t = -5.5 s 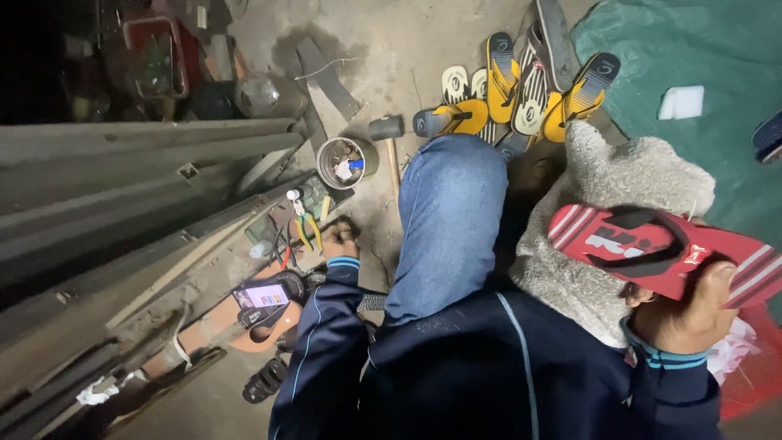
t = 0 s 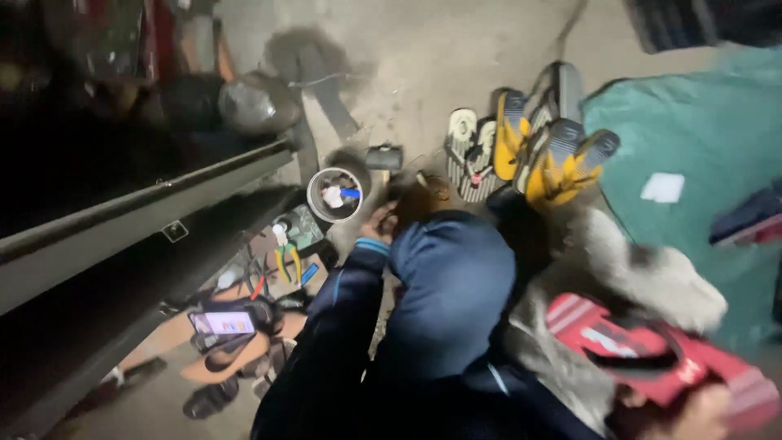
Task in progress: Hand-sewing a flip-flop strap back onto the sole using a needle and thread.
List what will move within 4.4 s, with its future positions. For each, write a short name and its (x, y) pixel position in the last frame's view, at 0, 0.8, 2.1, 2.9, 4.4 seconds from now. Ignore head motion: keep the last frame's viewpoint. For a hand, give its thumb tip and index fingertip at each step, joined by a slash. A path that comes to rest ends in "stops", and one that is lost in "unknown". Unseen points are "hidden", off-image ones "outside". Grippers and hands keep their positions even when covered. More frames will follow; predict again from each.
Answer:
wooden-handled sewing awl: hidden outside outside hidden (613, 436)
left hand: (388, 207)/(391, 200) outside outside (560, 413)/(579, 396) (568, 421)/(586, 410)

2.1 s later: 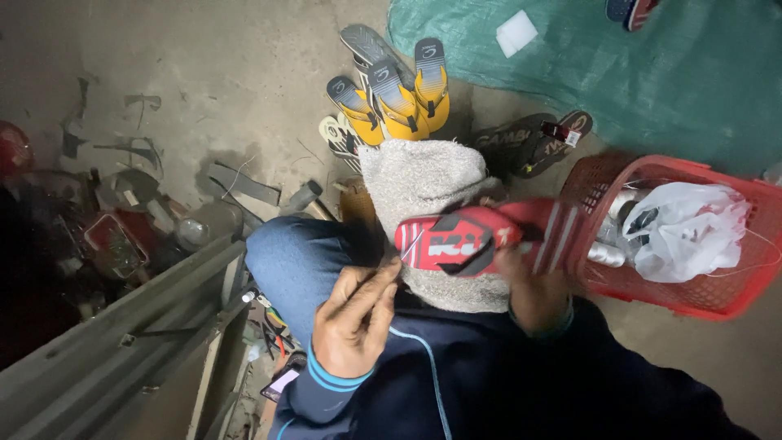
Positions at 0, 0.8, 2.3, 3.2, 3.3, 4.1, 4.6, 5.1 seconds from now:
red flip-flop with black strap: (489, 240) (384, 332) (399, 336) (378, 311) (374, 307) (368, 310) (365, 373) (365, 373)
wooden-handled sewing awl: (397, 259) hidden (358, 280) (336, 272) (330, 271) (323, 277) (266, 333) (266, 333)
white sewing thread: hidden hidden hidden hidden hidden (385, 332) (225, 232) (242, 312)
left hand: (389, 291)/(393, 262) (357, 292)/(373, 271) (358, 293)/(371, 276) (340, 280)/(346, 262) (333, 279)/(339, 261) (323, 287)/(324, 266) (371, 325)/(362, 282) (116, 309)/(127, 292)
right hand: (522, 248)/(536, 219) (387, 347)/(379, 307) (402, 348)/(381, 327) (394, 319)/(371, 288) (391, 313)/(369, 284) (411, 318)/(372, 269) (209, 321)/(145, 305) (518, 100)/(517, 95)

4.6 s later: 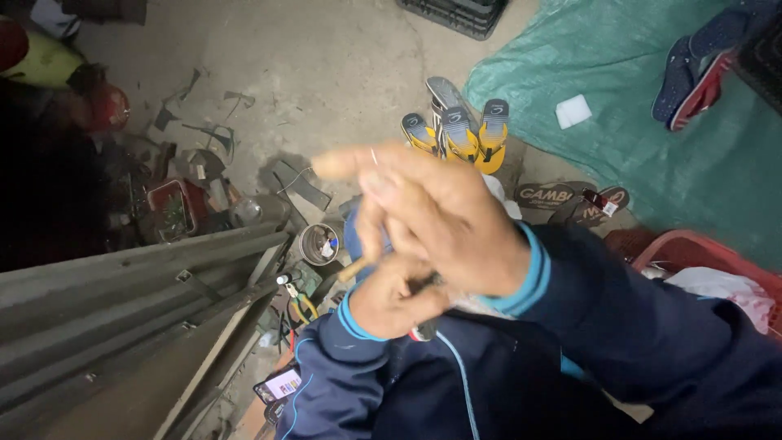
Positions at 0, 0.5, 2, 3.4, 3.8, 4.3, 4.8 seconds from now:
red flip-flop with black strap: (423, 328) (423, 328) (420, 285) (413, 297) (416, 293) (427, 262) (426, 260)
wooden-handled sewing awl: (357, 266) (357, 266) (398, 245) (374, 263) (376, 261) (383, 253) (391, 244)
white sewing thread: (374, 159) (337, 243) (451, 241) (391, 253) (448, 242) (384, 257) hidden
left hand: (437, 288)/(440, 247) (250, 207)/(260, 197) (404, 244)/(408, 237) (402, 264)/(370, 270) (398, 262)/(365, 271) (323, 319)/(304, 324) (395, 249)/(400, 239)
right hand: (388, 193)/(343, 172) (604, 133)/(601, 131) (467, 238)/(454, 223) (449, 243)/(414, 236) (402, 370)/(408, 259) (422, 324)/(430, 223) (519, 224)/(531, 207)

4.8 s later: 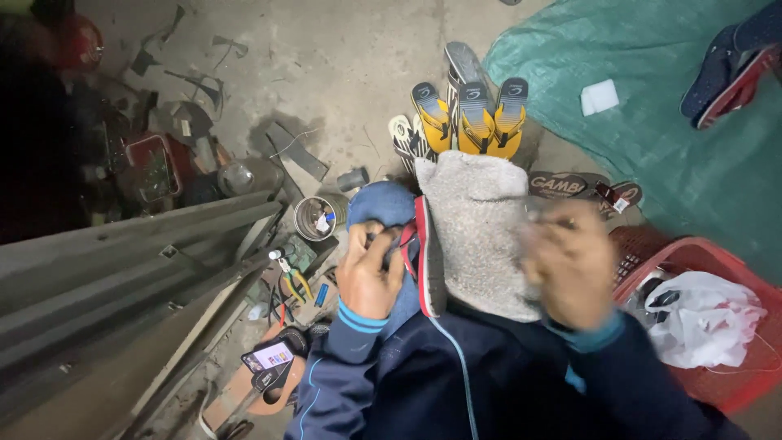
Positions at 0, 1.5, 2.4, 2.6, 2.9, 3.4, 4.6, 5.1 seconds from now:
red flip-flop with black strap: (426, 257) (526, 239) (485, 252) (506, 243) (517, 244) (515, 250) (450, 292) (441, 286)
wooden-handled sewing awl: (392, 238) (437, 252) (416, 271) (399, 265) (440, 265) (459, 248) hidden hidden
white sewing thread: hidden hidden hidden (431, 242) hidden hidden (481, 227) (481, 227)
left hand: (396, 245)/(402, 235) (450, 252)/(448, 239) (434, 258)/(433, 267) (419, 270)/(409, 262) (431, 291)/(428, 258) (440, 280)/(458, 252) (417, 275)/(432, 260) (403, 268)/(414, 254)
right hand: (535, 235)/(551, 218) (567, 267)/(568, 241) (490, 270)/(498, 250) (525, 268)/(530, 238) (546, 271)/(541, 251) (538, 273)/(543, 238) (449, 309)/(459, 265) (446, 308)/(449, 262)

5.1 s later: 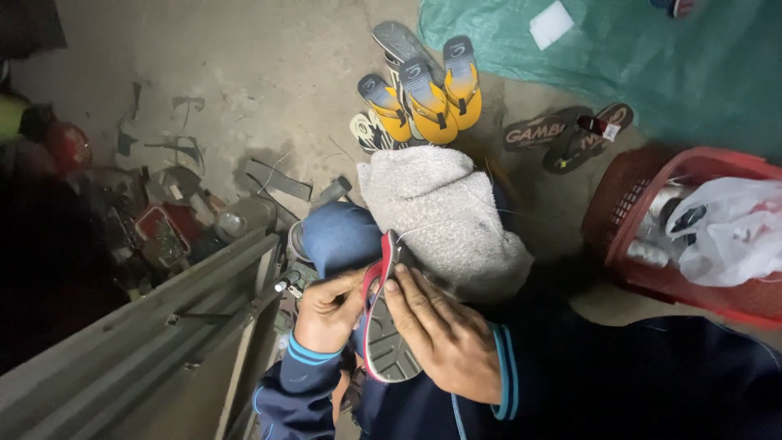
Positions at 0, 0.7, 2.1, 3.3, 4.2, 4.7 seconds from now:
red flip-flop with black strap: (390, 309) (379, 306) (389, 304) (386, 305) (403, 298) (393, 306)
white sewing thread: (422, 227) hidden (396, 244) (382, 251) (431, 254) (408, 259)
left hand: (367, 290)/(375, 273) (348, 284)/(363, 271) (361, 283)/(370, 271) (357, 278)/(367, 271) (367, 277)/(356, 306) (377, 283)/(372, 270)
right hand: (403, 328)/(389, 284) (406, 250)/(400, 243) (405, 255)/(397, 246) (398, 261)/(356, 231) (451, 279)/(453, 259) (386, 386)/(385, 272)

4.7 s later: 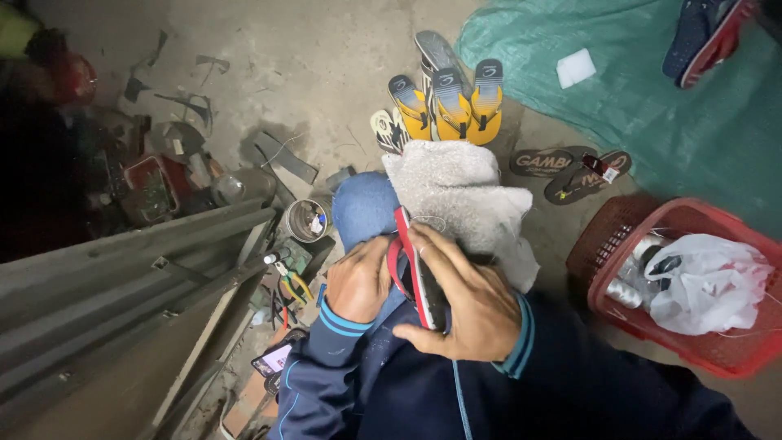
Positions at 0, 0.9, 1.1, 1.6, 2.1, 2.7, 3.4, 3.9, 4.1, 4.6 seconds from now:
red flip-flop with black strap: (418, 270) (437, 251) (442, 243) (453, 242) (464, 243) (443, 254) (428, 254) (484, 221) (492, 219) (490, 221)
wooden-handled sewing awl: hidden (355, 276) (374, 254) (392, 239) (403, 259) (395, 270) (393, 260) (392, 253) (422, 249) (424, 227)
white sewing thread: (423, 240) (380, 243) (391, 236) (393, 222) (407, 234) hidden hidden hidden hidden hidden
left hand: (392, 258)/(389, 244) (369, 266)/(350, 291) (384, 259)/(376, 281) (396, 236)/(396, 232) (418, 257)/(417, 260) (409, 262)/(409, 258) (404, 252)/(404, 247) (383, 285)/(388, 257) (412, 284)/(413, 253) (417, 259)/(421, 227)
right hand: (398, 346)/(416, 236) (440, 305)/(463, 229) (455, 279)/(490, 267) (478, 260)/(491, 273) (516, 262)/(510, 255) (507, 311)/(484, 233) (439, 306)/(458, 231) (522, 219)/(510, 203) (544, 210)/(526, 205) (534, 217)/(518, 219)

